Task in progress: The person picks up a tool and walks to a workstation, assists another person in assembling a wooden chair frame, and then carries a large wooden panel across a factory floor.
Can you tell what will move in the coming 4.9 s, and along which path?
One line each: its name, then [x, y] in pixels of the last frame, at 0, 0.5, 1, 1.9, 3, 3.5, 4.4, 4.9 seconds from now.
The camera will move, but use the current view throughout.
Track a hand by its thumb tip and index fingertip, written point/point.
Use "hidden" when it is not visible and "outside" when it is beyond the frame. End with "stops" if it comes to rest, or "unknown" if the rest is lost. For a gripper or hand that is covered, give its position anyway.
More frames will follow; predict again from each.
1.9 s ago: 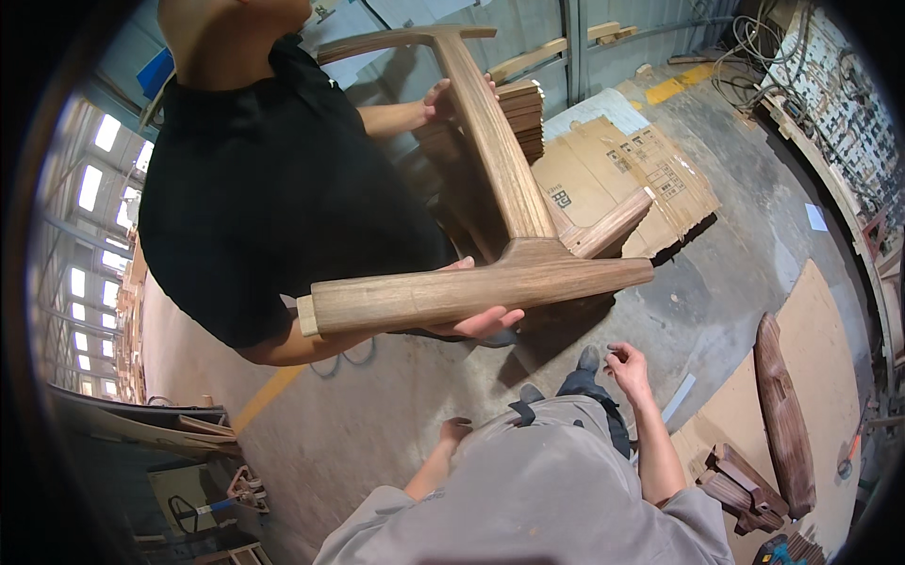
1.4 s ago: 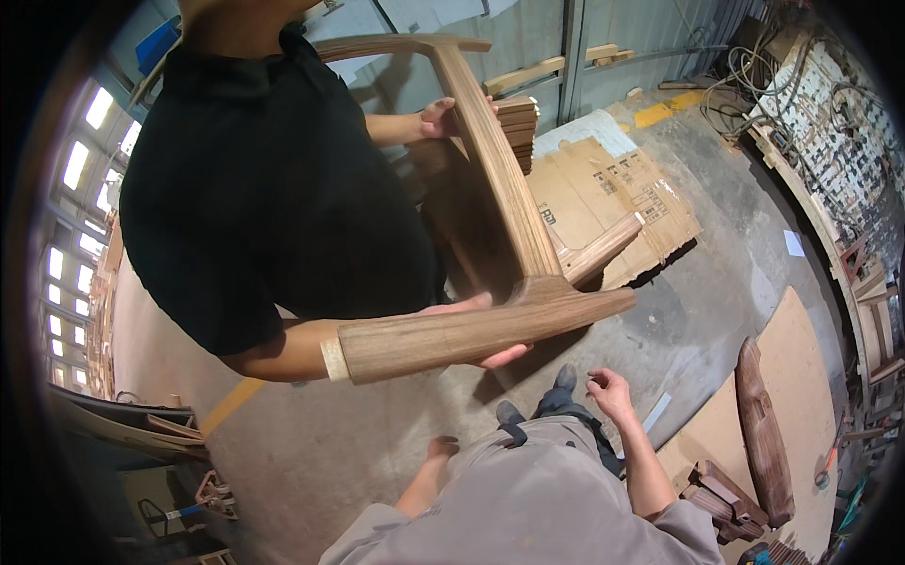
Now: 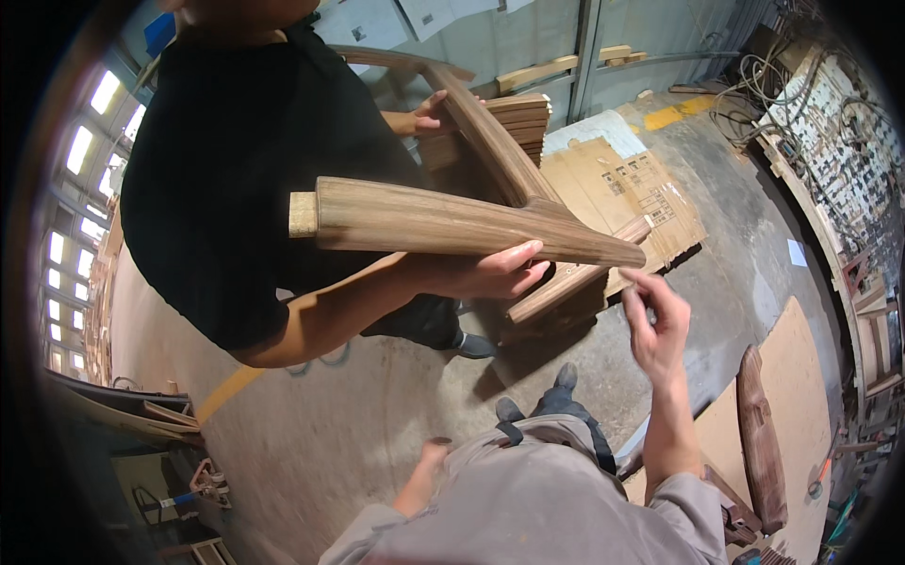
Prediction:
left hand: [452, 448]/[450, 439] [447, 441]/[442, 435] [548, 389]/[514, 369] [579, 328]/[571, 317] [604, 345]/[603, 342] [578, 331]/[569, 330] [609, 342]/[600, 343] [600, 368]/[599, 369]
right hand: [627, 292]/[626, 271] [564, 142]/[549, 103] [627, 53]/[545, 48] [561, 121]/[541, 97] [515, 136]/[514, 138] [551, 185]/[540, 184] [546, 94]/[534, 83] [513, 123]/[504, 109]

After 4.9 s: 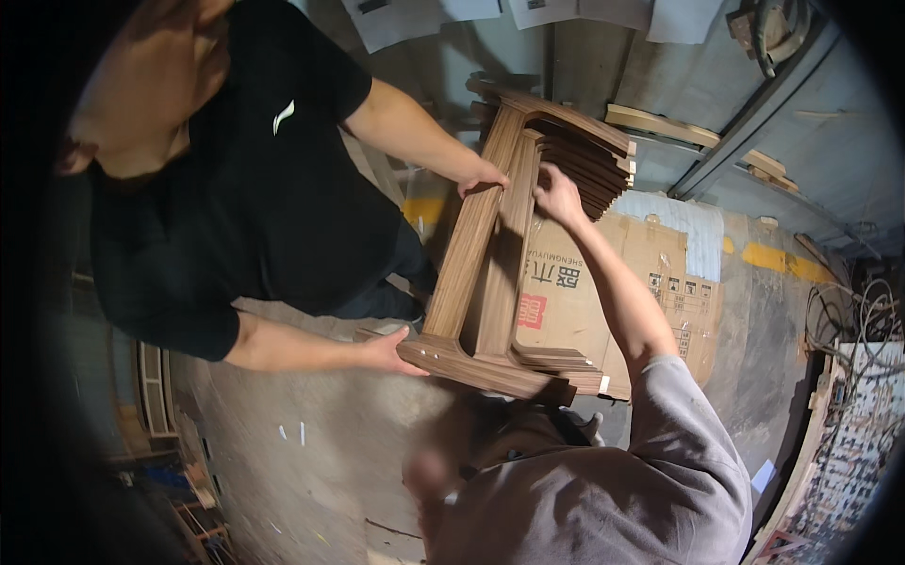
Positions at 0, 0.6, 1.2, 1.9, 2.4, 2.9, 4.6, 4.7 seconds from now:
H-shaped wooden chair frame: [474, 219] [474, 219] [474, 219] [474, 219] [474, 219] [474, 219] [565, 292] [566, 292]
left hand: [429, 459]/[428, 459] [438, 450]/[435, 447] [510, 423]/[511, 403] [476, 439]/[464, 424] [457, 448]/[446, 436] [456, 452]/[444, 441] [543, 546]/[538, 547] [547, 547]/[542, 548]
right hand: [539, 192]/[545, 167] [588, 322]/[588, 318] [575, 376]/[566, 374] [567, 393]/[568, 388] [562, 386]/[563, 382] [558, 390]/[561, 383] [472, 296]/[479, 276] [475, 300]/[481, 278]

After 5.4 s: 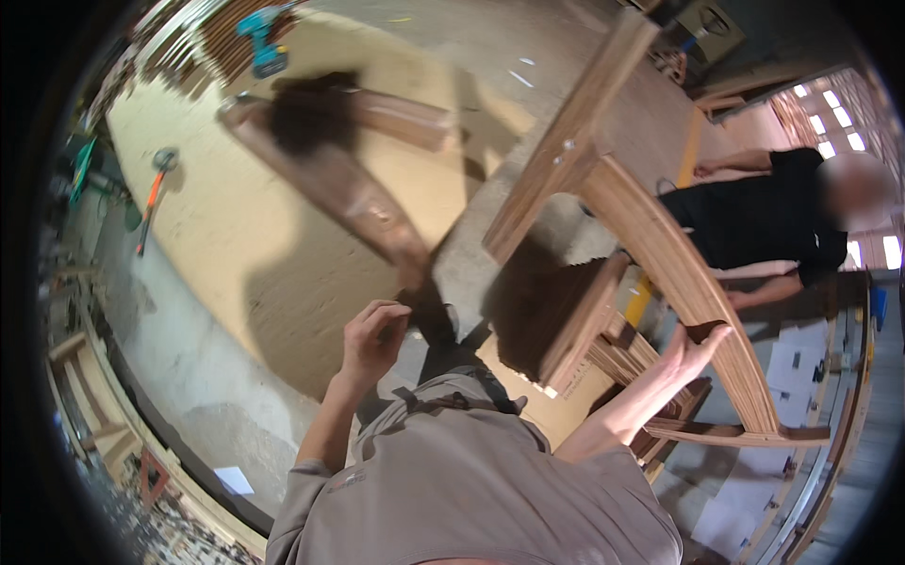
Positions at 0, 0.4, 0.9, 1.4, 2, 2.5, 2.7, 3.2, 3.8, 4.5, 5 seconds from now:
H-shaped wooden chair frame: [693, 290] [692, 263] [453, 84] outside [298, 10] [273, 28] [317, 15] [320, 14] [389, 70] [383, 63] [327, 163]
left hand: [403, 317]/[409, 310] [270, 411]/[268, 405] [174, 287]/[173, 275] [190, 90]/[192, 66] [233, 52]/[232, 32] [232, 58]/[237, 43] [229, 58]/[234, 37] [230, 58]/[233, 40] [238, 86]/[245, 76] stops
right hand: [732, 332]/[732, 316] [738, 337]/[744, 294] [535, 119]/[565, 96] outside [319, 6]/[338, 1] [289, 16]/[302, 11] [270, 22]/[293, 11] [270, 75]/[287, 72] [403, 208]/[432, 216] [405, 209]/[429, 214] [426, 225]/[446, 229]

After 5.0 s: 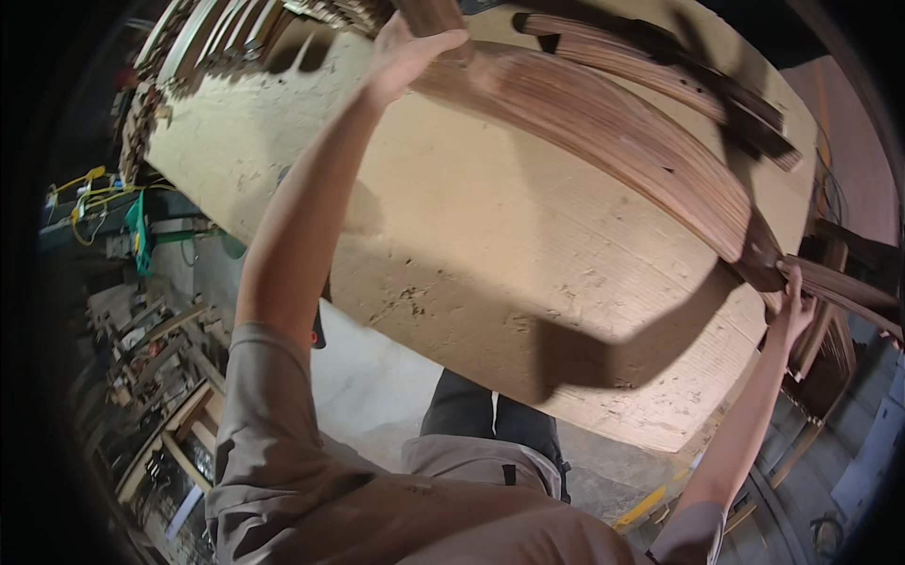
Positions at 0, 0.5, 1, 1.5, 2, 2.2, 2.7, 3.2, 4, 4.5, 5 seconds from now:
H-shaped wooden chair frame: [848, 290] [878, 285] hidden hidden [758, 54] [726, 27] [731, 38] [746, 55] [712, 68] [722, 75] [752, 30]
left hand: [454, 39]/[450, 16] [420, 38]/[432, 37] [433, 31]/[427, 24] [415, 36]/[420, 34] [451, 42]/[421, 8] [428, 43]/[394, 11] [403, 20]/outside unknown
right hand: [796, 272]/[802, 270] [792, 255]/[798, 256] [737, 287]/[772, 270] [737, 278]/[773, 262] [669, 363]/[681, 354] [688, 340]/[700, 331] [881, 324]/[886, 329] [712, 306]/[722, 294] [684, 292]/[696, 283] [689, 295]/[699, 287] [671, 310]/[683, 298]

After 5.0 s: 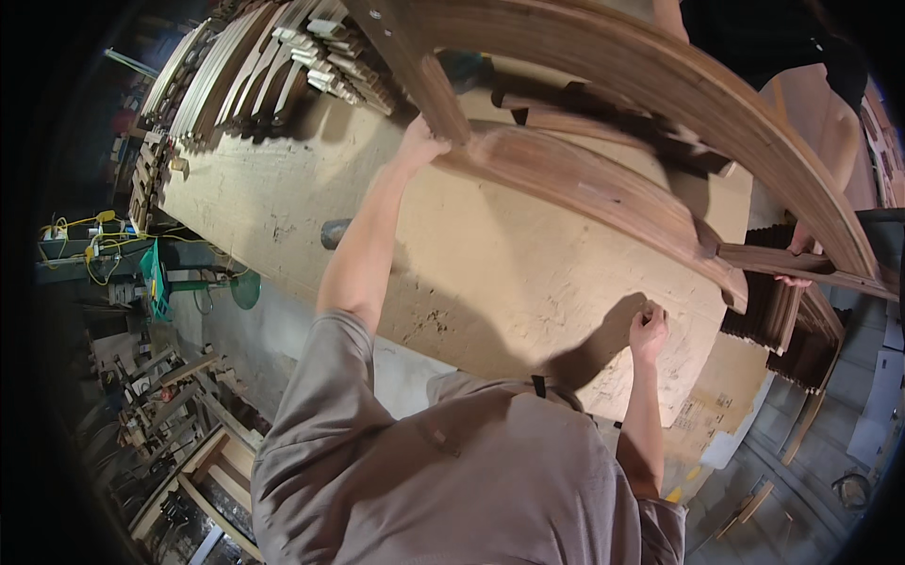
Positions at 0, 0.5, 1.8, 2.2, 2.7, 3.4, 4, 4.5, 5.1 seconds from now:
H-shaped wooden chair frame: [679, 82] [799, 183] [673, 110] [655, 115] [770, 153] [772, 81] [804, 219] [617, 460] [760, 557]
left hand: [451, 141]/[449, 114] [451, 124]/[437, 112] [469, 140]/[439, 114] [461, 139]/[432, 118] [743, 165]/[718, 122] [719, 62]/[700, 35] [790, 267]/[768, 139] [721, 519]/[767, 430] [776, 551]/[781, 541]
right hand: [643, 311]/[650, 300] [640, 313]/[648, 305] [687, 253]/[696, 229] [702, 243]/[711, 235] [693, 262]/[690, 274] [766, 260]/[759, 272] unknown

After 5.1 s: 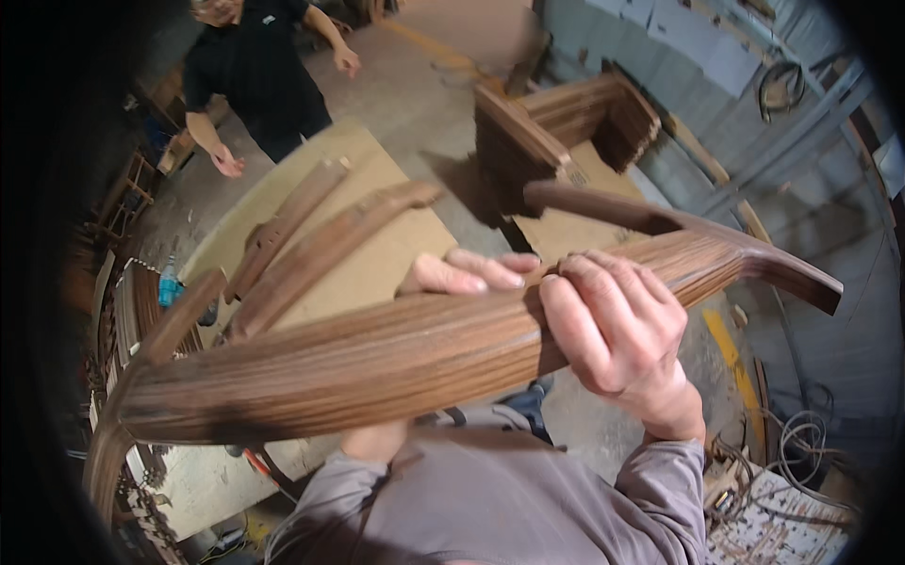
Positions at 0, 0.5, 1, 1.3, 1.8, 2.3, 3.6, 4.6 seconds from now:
H-shaped wooden chair frame: [460, 346] [659, 177] [629, 80] [650, 78] [613, 78] [583, 97] [576, 91] hidden
left hand: [467, 313]/[471, 296] [699, 198]/[689, 163] [696, 119]/[681, 109] [523, 117]/[482, 114] [567, 144]/[549, 143] [541, 133]/[520, 138] [490, 93]/[480, 99] [377, 143]/[377, 148]
right hand: [562, 302]/[555, 271] [725, 239]/[739, 227] [744, 110]/[730, 103] [721, 65]/[715, 66] [629, 68]/[633, 71] [594, 92]/[599, 100] [556, 172]/[570, 164] [463, 62]/[467, 63]

